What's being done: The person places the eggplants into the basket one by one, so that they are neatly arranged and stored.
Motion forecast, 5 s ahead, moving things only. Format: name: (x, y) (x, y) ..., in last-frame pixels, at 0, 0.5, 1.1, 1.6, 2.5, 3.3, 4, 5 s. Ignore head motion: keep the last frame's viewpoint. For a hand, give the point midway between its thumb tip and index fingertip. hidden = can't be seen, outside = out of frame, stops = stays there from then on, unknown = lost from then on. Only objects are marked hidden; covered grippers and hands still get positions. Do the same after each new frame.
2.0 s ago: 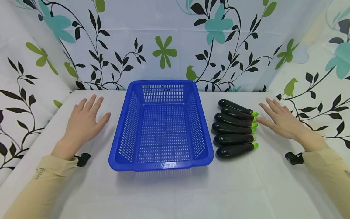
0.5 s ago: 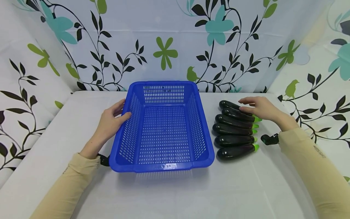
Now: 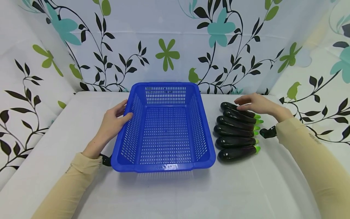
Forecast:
dark purple eggplant: (237, 109) (236, 110) (236, 110) (236, 110) (237, 107) (235, 104) (235, 101) (229, 94)
right hand: (233, 105) (229, 107) (229, 107) (229, 107) (230, 104) (229, 101) (229, 98) (224, 91)

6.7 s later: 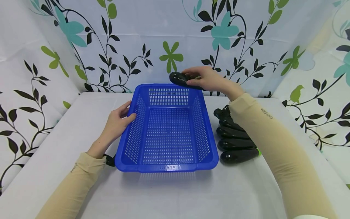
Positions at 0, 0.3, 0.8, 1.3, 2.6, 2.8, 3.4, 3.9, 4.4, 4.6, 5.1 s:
dark purple eggplant: (186, 81) (177, 84) (167, 90) (163, 96) (168, 108) (169, 108) stops
right hand: (182, 78) (173, 80) (162, 87) (158, 94) (162, 106) (162, 107) (163, 106) (163, 105) (163, 97) (164, 97) (166, 96)

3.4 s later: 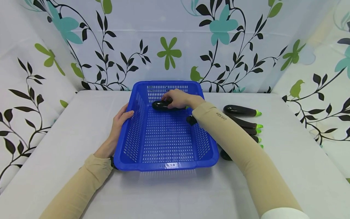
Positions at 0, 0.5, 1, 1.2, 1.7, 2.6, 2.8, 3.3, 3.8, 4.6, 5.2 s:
right hand: (162, 104) (162, 102) (161, 95) (162, 94) (164, 93) (184, 81) (191, 79) (211, 87) (224, 94) (235, 104) (240, 109)

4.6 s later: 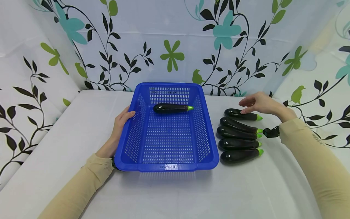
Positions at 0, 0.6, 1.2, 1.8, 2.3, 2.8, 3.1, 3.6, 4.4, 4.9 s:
dark purple eggplant: (241, 114) (241, 114) (241, 114) (241, 114) (241, 114) (238, 110) (237, 108) (231, 103) (222, 98) (215, 97)
right hand: (236, 108) (241, 113) (241, 115) (241, 115) (241, 115) (238, 111) (236, 108) (231, 104) (223, 98) (216, 98)

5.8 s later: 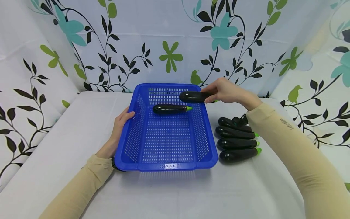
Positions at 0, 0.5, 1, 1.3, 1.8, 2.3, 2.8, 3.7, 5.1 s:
dark purple eggplant: (198, 97) (189, 98) (184, 94) (177, 94) (167, 96) (160, 105) (161, 111) (164, 114) (164, 113)
right hand: (199, 99) (191, 98) (186, 96) (178, 95) (168, 97) (161, 106) (161, 111) (163, 114) (164, 109)

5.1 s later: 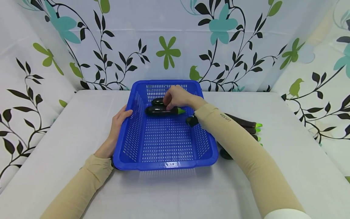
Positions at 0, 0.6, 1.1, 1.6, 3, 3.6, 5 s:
right hand: (162, 106) (161, 105) (159, 98) (169, 87) (219, 104) (242, 117) (243, 121)

